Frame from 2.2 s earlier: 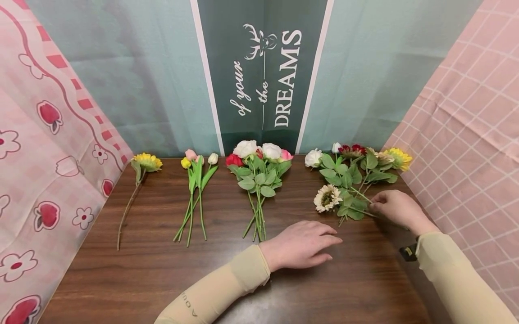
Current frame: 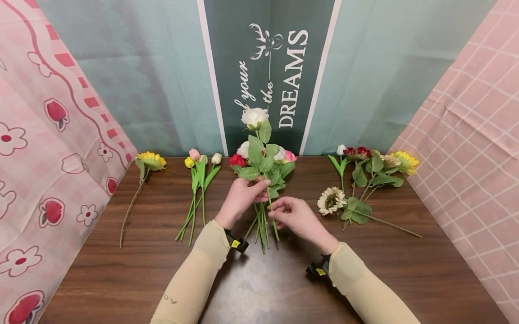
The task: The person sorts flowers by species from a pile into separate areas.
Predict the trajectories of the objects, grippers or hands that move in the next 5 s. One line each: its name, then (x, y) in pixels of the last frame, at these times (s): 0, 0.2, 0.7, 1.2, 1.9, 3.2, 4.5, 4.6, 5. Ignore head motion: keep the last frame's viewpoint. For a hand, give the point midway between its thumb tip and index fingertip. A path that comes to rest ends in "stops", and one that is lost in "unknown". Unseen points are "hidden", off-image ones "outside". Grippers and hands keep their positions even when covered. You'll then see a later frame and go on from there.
white rose: (265, 171) (266, 173) (267, 181) stops
beige sunflower: (362, 213) (362, 213) (362, 213) (362, 213) (362, 213) (362, 213) (275, 173) (275, 173) (259, 173)
left hand: (273, 183) (274, 187) (274, 194) (270, 195) (338, 231) (349, 265) (285, 183) (285, 184) (260, 183)
right hand: (275, 214) (275, 216) (286, 199) (291, 200) (397, 195) (404, 229) (282, 210) (282, 211) (273, 209)

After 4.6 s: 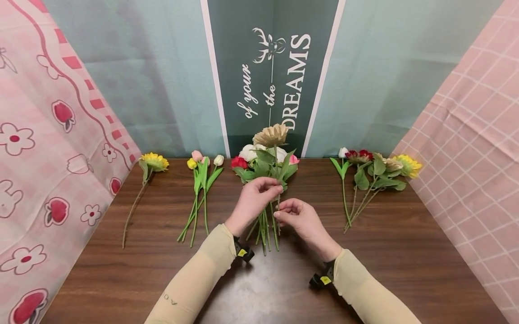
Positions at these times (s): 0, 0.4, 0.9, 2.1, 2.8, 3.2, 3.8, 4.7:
beige sunflower: (277, 176) (261, 176) (147, 175) (150, 186) (151, 192) stops
pale blue tulip: (344, 184) (344, 184) (344, 184) (344, 184) (344, 184) (345, 187) (345, 188) (305, 170)
left hand: (287, 187) (261, 185) (150, 185) (150, 184) (264, 198) (328, 246) (339, 250) (294, 190)
right hand: (283, 213) (274, 211) (255, 214) (255, 214) (343, 187) (354, 196) (356, 200) (317, 196)

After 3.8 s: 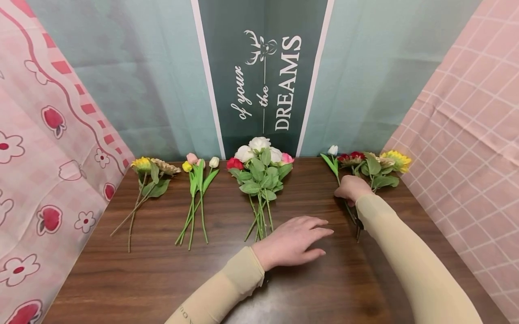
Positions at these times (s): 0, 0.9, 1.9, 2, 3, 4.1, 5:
pale blue tulip: (339, 184) (300, 167) (264, 176) (264, 176) (192, 184) (196, 187) (196, 187)
left hand: (336, 245) (289, 188) (273, 181) (274, 181) (195, 183) (241, 177) (347, 249)
right hand: (350, 197) (312, 193) (275, 212) (276, 212) (252, 213) (314, 194) (378, 198)

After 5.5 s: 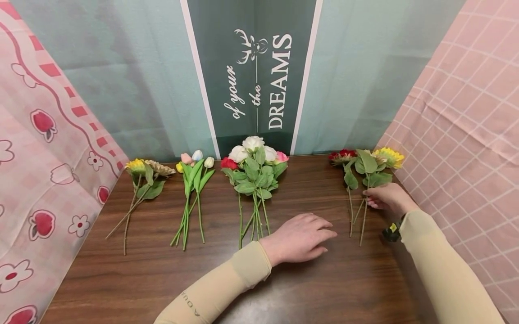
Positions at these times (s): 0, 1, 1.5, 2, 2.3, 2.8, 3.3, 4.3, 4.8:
beige sunflower: (368, 182) (297, 165) (284, 168) (284, 168) (282, 168) (176, 168) (135, 187) (140, 187) (140, 187)
left hand: (338, 244) (298, 206) (291, 208) (290, 205) (286, 204) (178, 190) (135, 211) (213, 190) (323, 236)
right hand: (371, 196) (300, 175) (288, 178) (287, 180) (285, 180) (257, 194) (212, 218) (294, 185) (356, 183)

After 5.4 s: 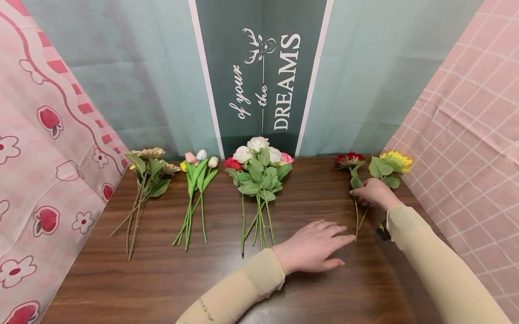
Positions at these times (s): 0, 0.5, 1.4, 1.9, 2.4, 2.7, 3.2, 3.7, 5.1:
red sunflower: (355, 186) (347, 180) (291, 178) (291, 179) (290, 179) (284, 175) (181, 179) (110, 180) (131, 197)
left hand: (357, 253) (337, 225) (295, 216) (293, 214) (294, 213) (283, 209) (184, 211) (122, 214) (175, 192)
right hand: (362, 198) (352, 190) (295, 186) (293, 187) (293, 186) (290, 183) (276, 190) (260, 197) (278, 200)

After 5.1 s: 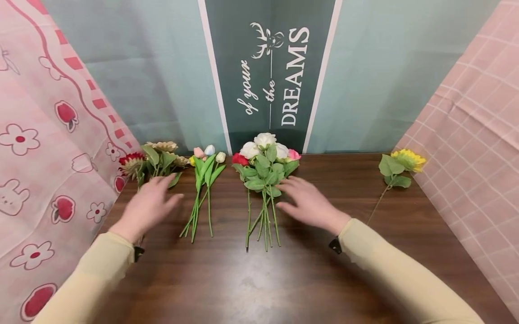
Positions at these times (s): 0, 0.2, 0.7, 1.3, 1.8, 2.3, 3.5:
yellow sunflower: (390, 184) (390, 184) (390, 183) (379, 178) (325, 162) (299, 167) (278, 164)
left hand: (183, 185) (242, 192) (334, 239) (336, 237) (314, 205) (301, 211) (278, 199)
right hand: (283, 195) (327, 181) (393, 193) (380, 188) (329, 175) (303, 182) (297, 180)

